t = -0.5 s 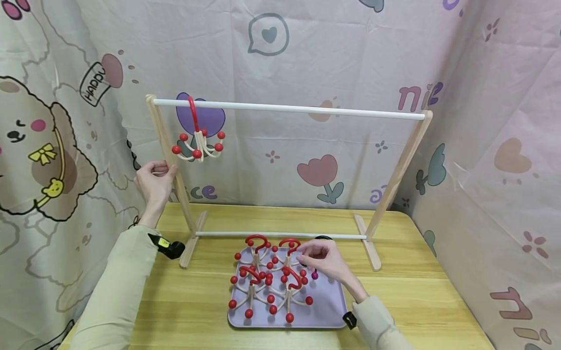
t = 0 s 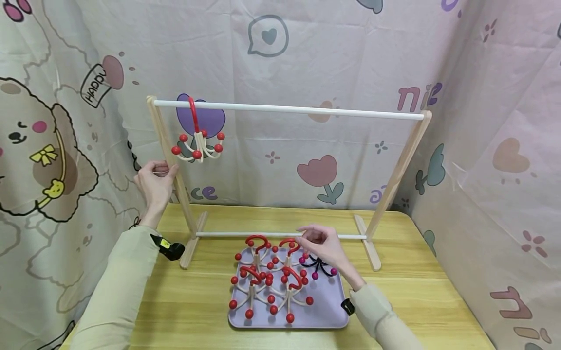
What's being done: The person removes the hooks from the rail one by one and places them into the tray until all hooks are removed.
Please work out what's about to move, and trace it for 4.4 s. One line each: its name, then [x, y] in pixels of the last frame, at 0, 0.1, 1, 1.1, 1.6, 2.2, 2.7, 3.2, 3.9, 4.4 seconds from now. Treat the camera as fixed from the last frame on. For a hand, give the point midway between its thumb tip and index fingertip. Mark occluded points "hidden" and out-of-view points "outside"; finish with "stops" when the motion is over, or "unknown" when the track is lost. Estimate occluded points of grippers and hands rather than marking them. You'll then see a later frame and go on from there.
right hand: [292, 238] [290, 234] [269, 193] [265, 187] [247, 164] [230, 145] [213, 132] [195, 125] [185, 123] [190, 120]

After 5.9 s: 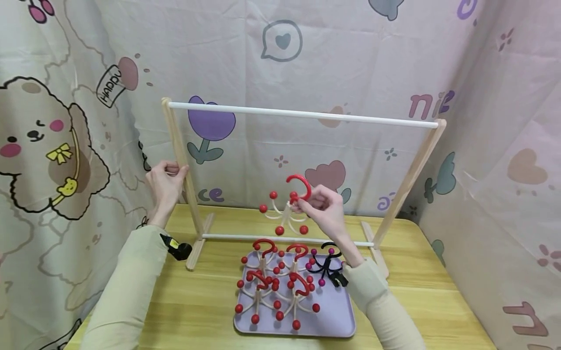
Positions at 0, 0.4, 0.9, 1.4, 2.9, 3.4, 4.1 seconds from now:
red and cream multi-prong hook: [288, 208] [315, 240] [339, 272] [341, 286] [335, 293] [332, 297] [332, 297]
right hand: [295, 203] [325, 236] [348, 268] [350, 283] [343, 290] [346, 292] [343, 287]

